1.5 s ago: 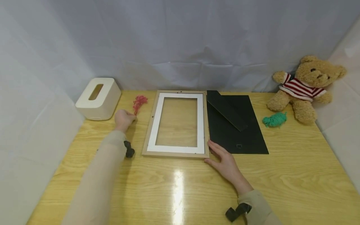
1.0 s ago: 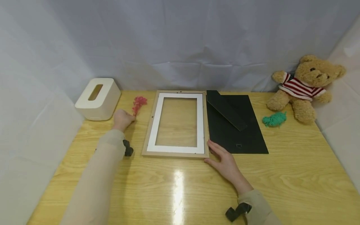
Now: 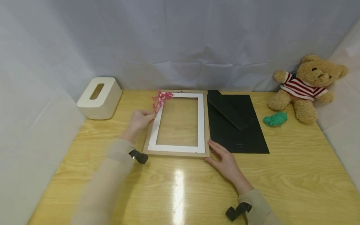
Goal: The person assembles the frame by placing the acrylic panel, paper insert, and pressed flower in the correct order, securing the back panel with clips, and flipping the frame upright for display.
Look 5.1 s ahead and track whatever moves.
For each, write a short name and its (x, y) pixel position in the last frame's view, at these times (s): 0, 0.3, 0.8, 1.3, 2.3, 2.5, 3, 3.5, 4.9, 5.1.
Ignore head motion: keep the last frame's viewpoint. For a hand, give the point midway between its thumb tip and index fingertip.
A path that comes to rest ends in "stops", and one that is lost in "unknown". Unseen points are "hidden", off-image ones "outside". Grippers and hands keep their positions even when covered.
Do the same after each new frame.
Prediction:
pink pressed flower: (160, 101) (177, 109) (183, 112) stops
black back panel with stand: (236, 122) (236, 122) (236, 122) (236, 122) (236, 122) (236, 122) (235, 122) (234, 122) (238, 111) (236, 108)
left hand: (152, 117) (167, 122) (172, 122) (169, 123) (141, 133) (143, 135) stops
right hand: (202, 149) (202, 149) (202, 148) (202, 149) (227, 137) (245, 134) (251, 136) (253, 132) (264, 121) (265, 115)

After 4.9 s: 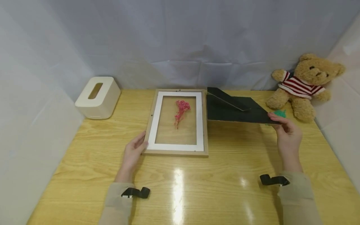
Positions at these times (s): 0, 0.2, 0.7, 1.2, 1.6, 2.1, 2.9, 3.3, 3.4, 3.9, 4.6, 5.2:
black back panel with stand: (237, 109) (235, 106) (242, 101) (243, 96) (221, 101) (196, 110) (185, 102) (174, 100) (175, 100) (178, 106) (186, 106) (183, 138)
right hand: (263, 119) (264, 113) (275, 98) (275, 98) (256, 106) (225, 120) (219, 125) (204, 131) (198, 133) (194, 130) (217, 120) (222, 124)

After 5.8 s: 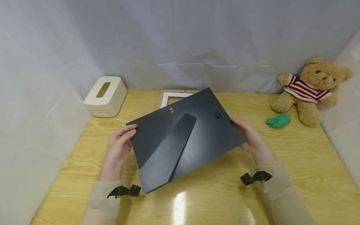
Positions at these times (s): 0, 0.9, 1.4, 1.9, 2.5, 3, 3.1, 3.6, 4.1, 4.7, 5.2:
black back panel with stand: (181, 139) (182, 122) (189, 118) (189, 116) (185, 117) (182, 117) stops
left hand: (133, 127) (148, 145) (154, 143) (143, 135) (145, 137) (146, 138) stops
right hand: (224, 121) (202, 123) (208, 120) (206, 114) (201, 115) (197, 116) (196, 116) (198, 121) (203, 124) stops

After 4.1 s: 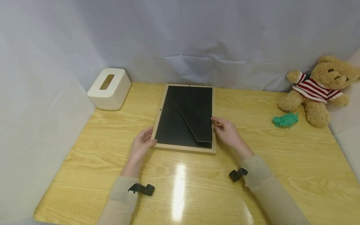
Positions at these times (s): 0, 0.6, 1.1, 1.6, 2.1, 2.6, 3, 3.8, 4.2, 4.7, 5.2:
left hand: (151, 133) (151, 132) (152, 132) (158, 125) (160, 126) (159, 123) (161, 121) (151, 130) (151, 140) stops
right hand: (207, 121) (205, 119) (204, 120) (202, 118) stops

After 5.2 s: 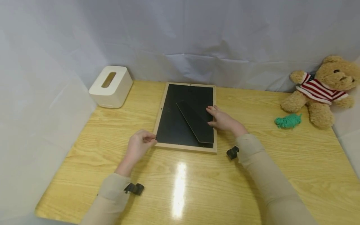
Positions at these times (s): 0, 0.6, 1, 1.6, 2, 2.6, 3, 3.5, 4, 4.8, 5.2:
black back panel with stand: (188, 113) (188, 113) (188, 113) (188, 113) (188, 113) (188, 113) (188, 113) (188, 113) (187, 114) (189, 121) (189, 120)
wooden picture frame: (188, 114) (188, 114) (188, 114) (188, 114) (188, 114) (188, 114) (188, 114) (187, 114) (187, 116) (189, 122) (189, 122)
left hand: (153, 139) (153, 139) (153, 139) (153, 137) (149, 129) (151, 130) (151, 128) (154, 127) (154, 131) (161, 99) (162, 99)
right hand: (202, 115) (202, 115) (202, 115) (202, 115) (208, 118) (205, 132) (205, 133) (205, 132) (207, 134) (210, 139) (210, 138)

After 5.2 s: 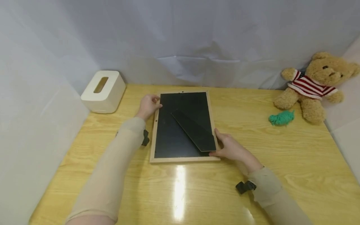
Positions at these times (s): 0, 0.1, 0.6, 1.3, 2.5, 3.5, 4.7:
left hand: (157, 102) (157, 102) (157, 102) (157, 102) (159, 101) (155, 119) (155, 119)
right hand: (206, 140) (206, 139) (207, 139) (206, 139) (206, 139) (203, 110) (204, 111)

